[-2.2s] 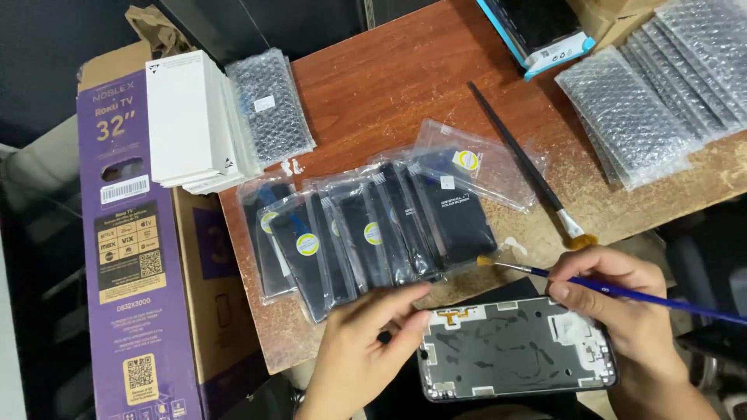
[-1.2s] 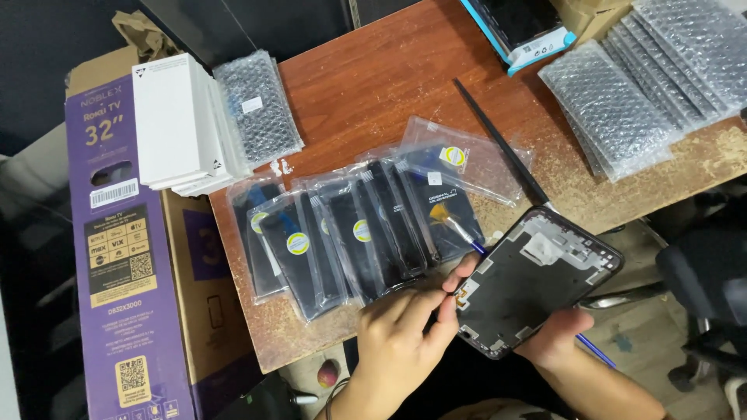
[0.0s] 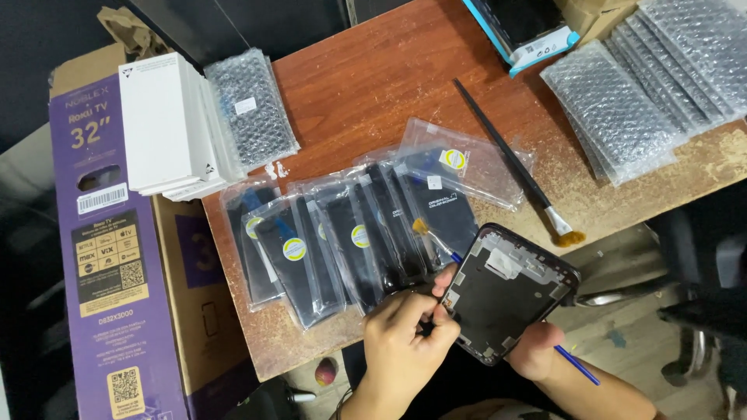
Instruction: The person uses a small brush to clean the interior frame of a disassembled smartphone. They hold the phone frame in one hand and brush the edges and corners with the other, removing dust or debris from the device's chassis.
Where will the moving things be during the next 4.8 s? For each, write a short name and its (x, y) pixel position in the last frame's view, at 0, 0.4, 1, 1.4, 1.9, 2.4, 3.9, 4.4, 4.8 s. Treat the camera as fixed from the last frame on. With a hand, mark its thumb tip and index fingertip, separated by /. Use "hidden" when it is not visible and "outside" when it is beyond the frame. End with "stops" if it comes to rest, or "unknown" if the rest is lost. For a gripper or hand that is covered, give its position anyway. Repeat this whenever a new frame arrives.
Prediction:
black smartphone frame: (509, 294) (514, 291) (463, 294) (478, 282) (474, 278) (467, 278) (445, 279) stops
small blue-handled brush: (507, 302) (507, 305) (479, 308) (487, 293) (486, 291) (483, 291) (473, 298) (476, 297) (480, 297)
left hand: (431, 308)/(429, 319) (432, 295)/(436, 288) (425, 293)/(423, 307) (421, 296)/(428, 301) (424, 279)/(433, 280) (427, 282)/(425, 293) (406, 274)/(407, 280) (405, 282)/(411, 284) (415, 280)/(417, 278)
right hand: (562, 339)/(444, 280) (563, 373)/(444, 265) (501, 338)/(444, 267) (524, 313)/(432, 278) (514, 323)/(437, 258) (494, 326)/(435, 253) (486, 303)/(440, 264) (486, 301)/(447, 260) (486, 303)/(448, 261)

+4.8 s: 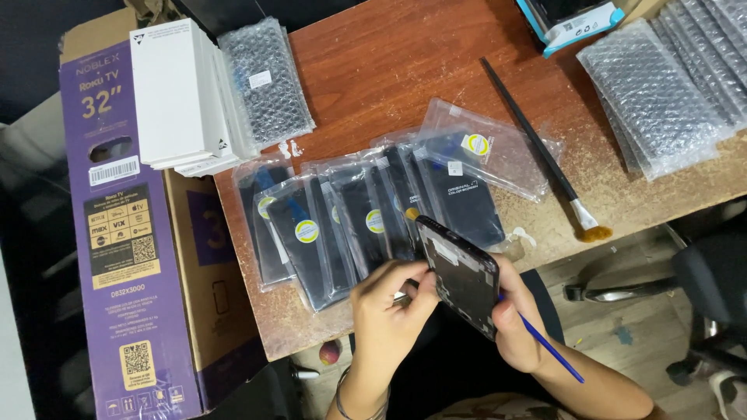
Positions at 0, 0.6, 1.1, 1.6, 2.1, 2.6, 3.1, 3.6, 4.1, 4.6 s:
black smartphone frame: (460, 278) (467, 281) (480, 278) (471, 278) (460, 275) (454, 278) (463, 276) (463, 276) (480, 267) (494, 261)
small blue-handled brush: (496, 296) (498, 295) (504, 289) (500, 291) (496, 291) (489, 291) (494, 288) (496, 290) (505, 277) (528, 259)
left hand: (428, 275)/(431, 273) (433, 272)/(435, 272) (436, 274)/(438, 269) (435, 271)/(437, 267) (434, 268)/(436, 260) (427, 266)/(429, 262) (430, 268)/(433, 260) (423, 267)/(429, 276) (423, 274)/(425, 277) (452, 326)/(434, 289)
right hand: (503, 305)/(464, 256) (506, 316)/(472, 259) (522, 306)/(451, 248) (512, 312)/(474, 250) (498, 317)/(467, 257) (481, 325)/(463, 258) (494, 321)/(469, 252) (494, 314)/(470, 249) (519, 292)/(466, 230) (548, 249)/(506, 223)

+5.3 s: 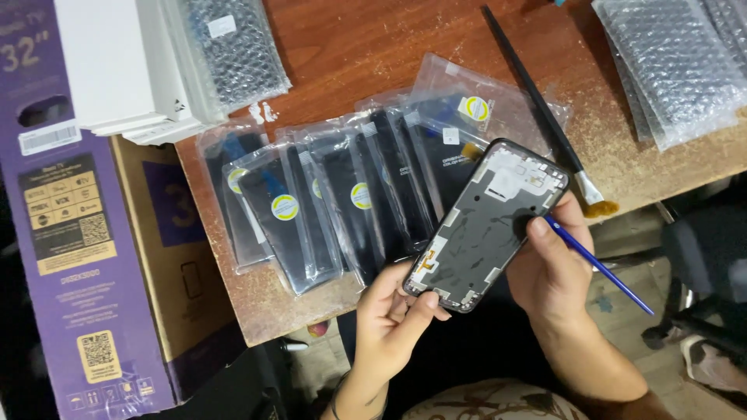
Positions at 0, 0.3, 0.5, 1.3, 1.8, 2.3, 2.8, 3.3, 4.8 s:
black smartphone frame: (486, 226) (488, 210) (459, 233) (416, 236) (384, 261) (402, 270) (441, 276) (451, 276) (461, 291)
small blue-handled brush: (559, 230) (587, 240) (591, 227) (480, 291) (560, 302) (535, 324) (540, 302) (525, 331) (538, 387)
left hand: (433, 297)/(427, 265) (401, 261)/(396, 225) (366, 243)/(364, 192) (420, 272)/(403, 209) (398, 274)/(394, 219) (417, 288)/(412, 245) (453, 291)/(452, 266) (460, 288)/(465, 261) (404, 271)/(493, 266)
right hand: (536, 222)/(536, 190) (577, 224)/(557, 178) (565, 218)/(545, 195) (452, 277)/(427, 313) (534, 275)/(527, 286) (559, 332)/(508, 307) (565, 315)/(513, 296) (541, 340)/(490, 324) (501, 389)/(481, 378)

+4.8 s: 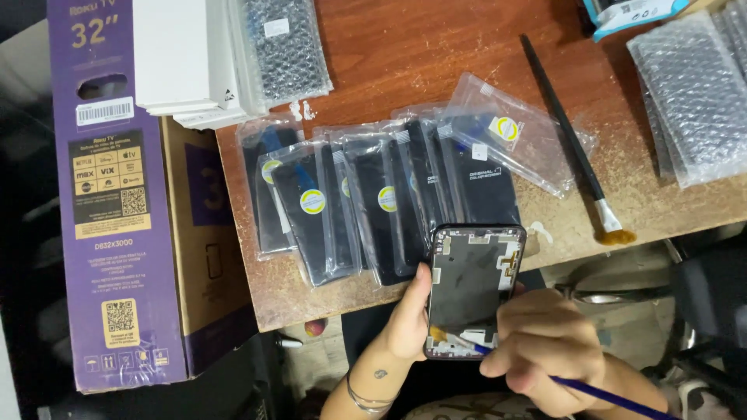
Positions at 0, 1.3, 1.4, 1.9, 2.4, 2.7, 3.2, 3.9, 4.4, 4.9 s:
black smartphone frame: (473, 292) (486, 302) (484, 301) (481, 308) (487, 312) (493, 310) (486, 318) stops
small blue-handled brush: (549, 377) (521, 265) (524, 271) (502, 293) (511, 288) (514, 284) (502, 291) (529, 288) (511, 296) (529, 285)
left hand: (420, 266)/(505, 273) (445, 279)/(460, 248) (442, 272)/(440, 258) (439, 270)/(442, 272) (440, 272)/(450, 264) (447, 273)/(452, 267) (447, 276)/(439, 295) (447, 278)/(451, 274) (445, 279)/(438, 297) (439, 275)/(444, 273)
right hand: (516, 372)/(491, 368) (506, 297)/(491, 226) (504, 305)/(499, 234) (485, 342)/(486, 268) (499, 344)/(501, 267) (509, 345)/(505, 266) (493, 356)/(492, 278) (521, 313)/(494, 244) (499, 321)/(477, 252) (516, 300)/(491, 243)

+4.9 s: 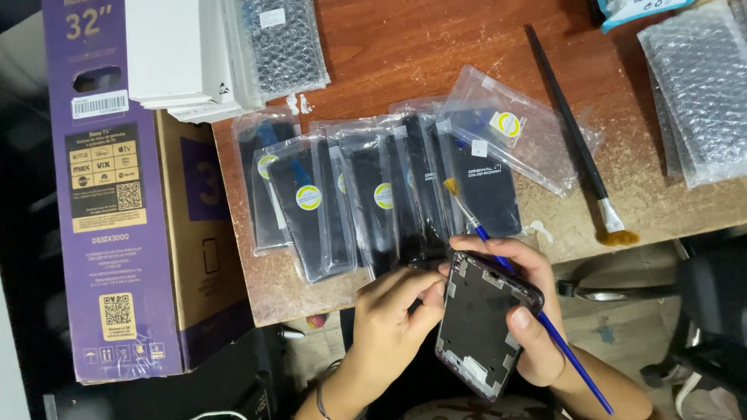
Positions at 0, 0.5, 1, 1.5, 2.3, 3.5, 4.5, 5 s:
black smartphone frame: (486, 325) (481, 323) (476, 326) (496, 326) (507, 344) (500, 325) (487, 303) (478, 310)
small blue-handled brush: (529, 296) (516, 303) (509, 307) (526, 320) (543, 329) (538, 311) (520, 292) (505, 295)
left hand: (437, 282)/(442, 280) (446, 285)/(442, 270) (438, 293)/(438, 277) (463, 281)/(461, 284) (466, 291)/(475, 286) (463, 279)/(468, 271) (452, 269)/(450, 259) (447, 272)/(446, 269)
right hand: (515, 313)/(491, 251) (499, 313)/(476, 245) (486, 317)/(467, 248) (508, 370)/(516, 301) (540, 403)/(544, 332) (536, 380)/(540, 311) (513, 341)/(521, 279) (495, 359)/(505, 290)

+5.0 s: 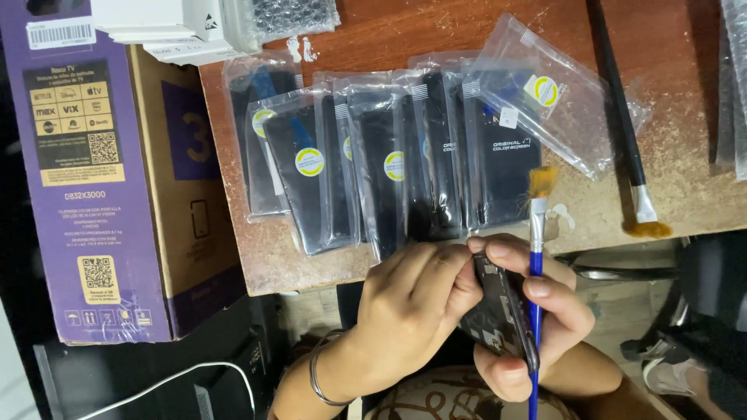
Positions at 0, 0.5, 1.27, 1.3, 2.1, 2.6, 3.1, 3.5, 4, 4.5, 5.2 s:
black smartphone frame: (502, 310) (498, 311) (503, 303) (503, 303) (541, 296) (500, 326) (502, 332) (502, 329) (508, 331) (511, 337) (506, 333)
small blue-handled brush: (536, 296) (535, 295) (545, 289) (546, 289) (616, 261) (541, 299) (539, 308) (536, 305) (546, 307) (550, 318) (548, 314)
left hand: (468, 264)/(467, 259) (462, 258)/(462, 258) (455, 256)/(458, 263) (455, 256)/(458, 263) (361, 310)/(352, 310) (441, 292)/(439, 280) (456, 279)/(451, 284) (456, 282)/(457, 278) (460, 273)/(460, 277) (462, 278)/(465, 278) (458, 271)/(462, 277)
right hand: (518, 368)/(536, 291) (520, 365)/(534, 287) (535, 353)/(546, 275) (537, 353)/(548, 274) (653, 307)/(605, 226) (560, 377)/(537, 287) (540, 390)/(532, 297) (533, 385)/(534, 296) (543, 395)/(548, 305) (548, 412)/(554, 318) (540, 407)/(552, 315)

